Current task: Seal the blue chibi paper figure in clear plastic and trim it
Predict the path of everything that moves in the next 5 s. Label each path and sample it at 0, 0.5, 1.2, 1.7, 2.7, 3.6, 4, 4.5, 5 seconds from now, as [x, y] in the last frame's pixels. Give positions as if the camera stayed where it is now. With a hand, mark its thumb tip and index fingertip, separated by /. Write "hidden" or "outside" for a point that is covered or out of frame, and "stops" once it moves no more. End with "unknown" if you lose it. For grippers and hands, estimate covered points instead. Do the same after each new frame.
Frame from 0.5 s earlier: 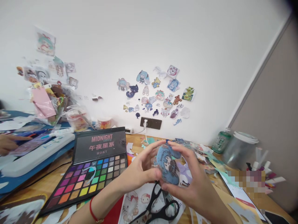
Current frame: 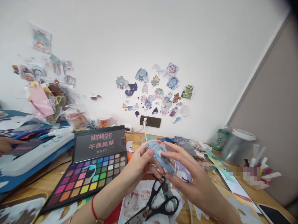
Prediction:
blue chibi paper figure in clear plastic: [161, 156] [161, 153] [167, 153] [167, 157] [147, 135] [134, 127] [139, 134] [139, 136] [141, 137]
pink mini hair straightener: [166, 171] [166, 171] [166, 171] [166, 171] [166, 171] [167, 163] [168, 157] [170, 157] [170, 158]
left hand: [153, 146]/[161, 143] [158, 149]/[158, 145] [158, 146]/[158, 154] [158, 153]/[164, 156] [144, 136]/[145, 136] [129, 126]/[129, 127] [133, 132]/[133, 136] [134, 135]/[134, 139] [136, 136]/[134, 140]
right hand: [168, 175]/[161, 156] [176, 165]/[172, 163] [176, 156]/[175, 142] [177, 155]/[175, 146] [167, 167]/[163, 160] unknown

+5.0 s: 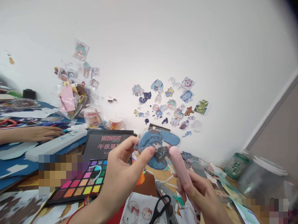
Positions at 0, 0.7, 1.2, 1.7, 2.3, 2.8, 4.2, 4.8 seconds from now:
blue chibi paper figure in clear plastic: [157, 148] [161, 154] [155, 149] [158, 152] [158, 150] [159, 153] [164, 175] [177, 181]
pink mini hair straightener: [183, 177] [185, 182] [180, 179] [181, 179] [184, 180] [183, 180] [203, 172] [272, 204]
left hand: [153, 146]/[149, 149] [157, 152]/[154, 159] [149, 150]/[146, 154] [152, 152]/[150, 158] [151, 151]/[148, 155] [154, 153]/[152, 157] [170, 164]/[166, 164] [187, 192]/[177, 196]
right hand: [185, 181]/[173, 182] [190, 187]/[173, 192] [185, 186]/[173, 188] [186, 185]/[173, 189] [186, 187]/[175, 183] [185, 188]/[172, 175] [175, 181]/[175, 172] [198, 184]/[201, 176]

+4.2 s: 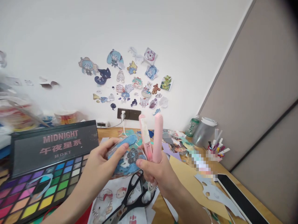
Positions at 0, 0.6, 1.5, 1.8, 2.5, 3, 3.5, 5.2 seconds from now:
blue chibi paper figure in clear plastic: [126, 157] [136, 159] [112, 150] [111, 153] [109, 156] [110, 156] [106, 153] [114, 138]
pink mini hair straightener: [153, 143] [192, 151] [166, 145] [158, 154] [153, 154] [152, 156] [150, 158] [150, 152]
left hand: [130, 145]/[128, 145] [145, 165]/[137, 172] [122, 154]/[113, 148] [119, 161]/[110, 154] [115, 158]/[112, 150] [117, 158]/[113, 151] [113, 162]/[114, 144] [112, 140]/[114, 143]
right hand: [136, 159]/[140, 150] [155, 155]/[159, 146] [168, 151]/[166, 159] [158, 157]/[154, 162] [157, 161]/[146, 156] [159, 163]/[148, 155] [156, 169]/[152, 155] [154, 155]/[146, 162]

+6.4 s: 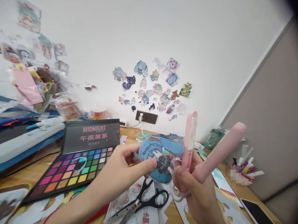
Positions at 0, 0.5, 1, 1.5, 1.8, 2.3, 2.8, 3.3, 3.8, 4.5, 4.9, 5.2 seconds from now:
blue chibi paper figure in clear plastic: [159, 157] [148, 139] [148, 138] [145, 138] [144, 138] [124, 162] [131, 174] [138, 164] [146, 170] [154, 156] [160, 148] [158, 146]
pink mini hair straightener: [203, 159] [197, 157] [178, 159] [173, 157] [174, 154] [168, 171] [167, 176] [167, 164] [167, 162] [171, 152] [176, 147] [175, 148]
left hand: [158, 165]/[159, 163] [147, 140]/[149, 140] [144, 140]/[144, 140] [143, 141]/[144, 142] [146, 143]/[147, 141] [142, 179]/[148, 157] [145, 187]/[147, 175] [152, 161]/[145, 159] [154, 160]/[150, 162] [142, 135]/[148, 142] [146, 155]/[150, 144] [163, 164]/[160, 150]
right hand: [176, 163]/[177, 161] [210, 155]/[177, 151] [177, 166]/[173, 160] [176, 163]/[167, 163] [176, 160]/[171, 170] [171, 180]/[172, 162] [170, 186]/[171, 167] [170, 170]/[172, 173] [174, 155]/[172, 153] [179, 143]/[177, 153] [185, 139]/[178, 150] [185, 138]/[175, 153]

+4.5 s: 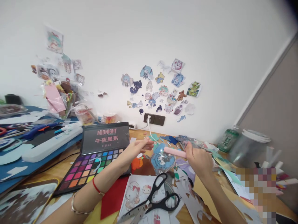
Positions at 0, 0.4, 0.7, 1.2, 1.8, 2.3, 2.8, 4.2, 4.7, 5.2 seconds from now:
blue chibi paper figure in clear plastic: [162, 158] [168, 150] [166, 148] [158, 142] [159, 150] [159, 152] [159, 152] [153, 182] [146, 203] [146, 204]
pink mini hair straightener: [180, 154] [185, 149] [184, 150] [184, 152] [189, 161] [188, 160] [188, 160] [170, 179] [169, 183] [169, 184]
left hand: [150, 137]/[156, 144] [154, 157]/[158, 146] [170, 165]/[168, 151] [155, 146]/[156, 147] [149, 152]/[157, 150] [150, 153]/[159, 151] [151, 152]/[157, 152] [158, 192]/[151, 187] [157, 203]/[146, 192] [156, 202]/[146, 194]
right hand: [188, 144]/[187, 155] [195, 141]/[187, 153] [194, 140]/[184, 155] [193, 139]/[182, 157] [201, 146]/[188, 160] [202, 147]/[190, 158] [204, 149]/[192, 156] [175, 162]/[177, 172] [171, 160]/[178, 172] [173, 162]/[180, 174]

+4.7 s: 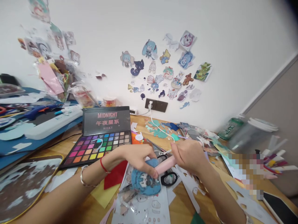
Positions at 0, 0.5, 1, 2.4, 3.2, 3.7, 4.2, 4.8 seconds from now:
blue chibi paper figure in clear plastic: [146, 179] [145, 180] [146, 179] [145, 178] [159, 130] [159, 125] [168, 135] [157, 122]
pink mini hair straightener: [169, 163] [169, 164] [169, 164] [167, 164] [187, 138] [188, 139] [188, 141] [187, 143]
left hand: [157, 179]/[146, 169] [156, 179]/[147, 171] [157, 177]/[148, 171] [155, 177]/[146, 169] [159, 132]/[158, 135] [162, 131]/[159, 134] [172, 140]/[170, 145] [161, 127]/[160, 131]
right hand: [173, 143]/[178, 154] [175, 144]/[180, 156] [174, 144]/[180, 156] [173, 145]/[178, 156] [201, 130]/[189, 135] [198, 123]/[183, 143] unknown

